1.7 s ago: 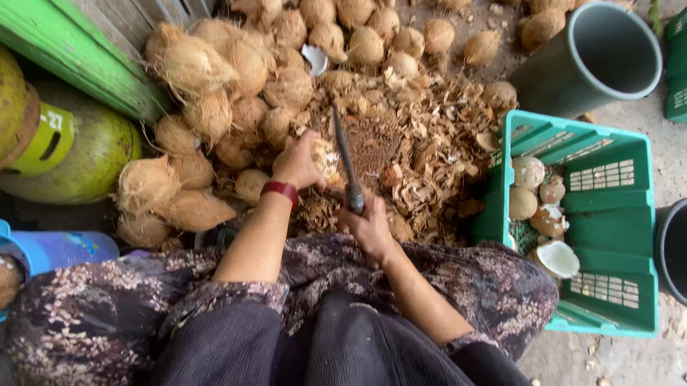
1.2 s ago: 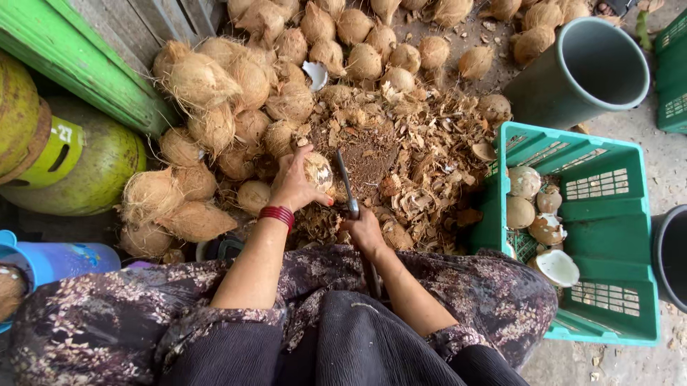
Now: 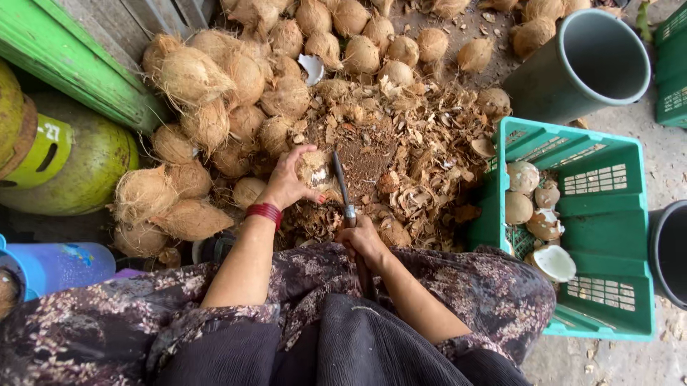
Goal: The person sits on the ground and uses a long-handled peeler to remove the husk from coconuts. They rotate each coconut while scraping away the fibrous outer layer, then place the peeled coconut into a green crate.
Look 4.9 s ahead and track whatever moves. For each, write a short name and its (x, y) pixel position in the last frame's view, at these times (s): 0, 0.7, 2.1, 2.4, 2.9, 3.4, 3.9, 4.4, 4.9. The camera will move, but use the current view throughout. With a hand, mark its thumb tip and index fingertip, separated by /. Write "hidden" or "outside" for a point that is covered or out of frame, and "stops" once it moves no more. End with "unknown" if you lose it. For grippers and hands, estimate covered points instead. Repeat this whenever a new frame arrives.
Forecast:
machete-like blade with wooden handle: (349, 209) (351, 194) (345, 208) (354, 190) (358, 198) (352, 212) (356, 206) (348, 208) (361, 205)
left hand: (327, 197)/(315, 147) (325, 193)/(318, 146) (331, 199)/(305, 154) (328, 206)/(309, 157) (327, 206)/(307, 158) (330, 204)/(301, 155) (334, 201)/(313, 154) (328, 198)/(306, 151) (326, 204)/(310, 155)
right hand: (339, 239)/(342, 234) (343, 222)/(347, 217) (328, 229)/(333, 229) (339, 220)/(344, 222) (339, 225)/(347, 226) (340, 230)/(345, 227) (344, 233)/(348, 228) (334, 237)/(342, 233) (345, 233)/(349, 231)

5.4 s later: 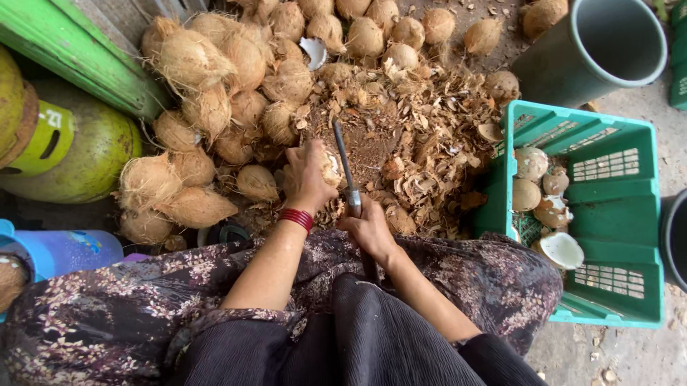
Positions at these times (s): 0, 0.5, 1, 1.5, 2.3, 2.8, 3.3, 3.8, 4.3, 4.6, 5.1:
partly peeled coconut: (323, 168) (320, 172) (322, 165) (321, 164) (326, 167) (309, 167) (320, 165) (323, 159) (320, 168) (325, 165) (313, 174)
machete-like blade with wooden handle: (353, 195) (360, 206) (357, 198) (346, 192) (357, 184) (361, 198) (346, 194) (359, 191) (345, 200) (357, 182) (359, 202)
left hand: (332, 194)/(320, 146) (329, 191)/(315, 140) (326, 190)/(313, 143) (316, 186)/(315, 142) (318, 185)/(319, 145) (322, 190)/(297, 141) (334, 192)/(319, 140) (329, 191)/(317, 138) (331, 196)/(317, 143) (331, 194)/(320, 145) (329, 194)/(309, 143)
right hand: (346, 226)/(349, 219) (347, 223)/(358, 219) (347, 220)/(351, 215) (337, 221)/(343, 215) (343, 210)/(349, 203) (347, 220)/(353, 214) (345, 221)/(343, 212) (343, 215)/(345, 214) (334, 223)/(339, 221) (341, 211)/(349, 210) (346, 225)/(350, 219)

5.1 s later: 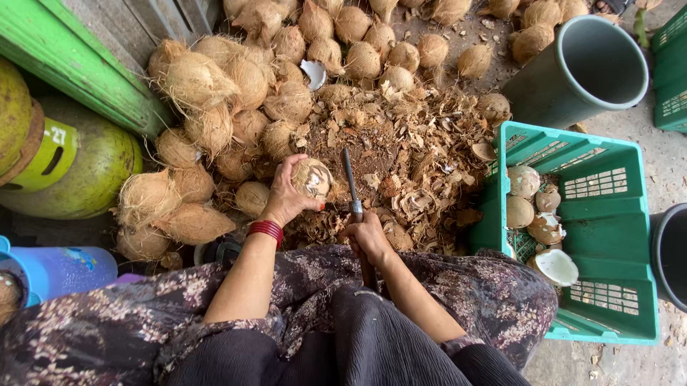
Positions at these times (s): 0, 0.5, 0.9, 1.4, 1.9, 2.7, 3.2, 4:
partly peeled coconut: (311, 179) (323, 168) (323, 168) (324, 171) (321, 173) (324, 169) (325, 163) (330, 169)
machete-like blade with wooden handle: (356, 207) (350, 201) (350, 202) (358, 200) (357, 188) (372, 179) (364, 182) (356, 202)
left hand: (327, 199)/(308, 148) (331, 199)/(320, 150) (333, 194)/(320, 144) (335, 201)/(315, 152) (338, 197)/(311, 152) (331, 201)/(319, 147) (336, 194)/(324, 148) (339, 204)/(333, 147)
right hand: (343, 230)/(347, 224) (334, 225)/(338, 222) (337, 222)/(341, 218) (341, 227)/(350, 221) (348, 214)/(355, 212) (351, 212)/(359, 210) (351, 214)/(356, 213) (343, 227)/(347, 223)

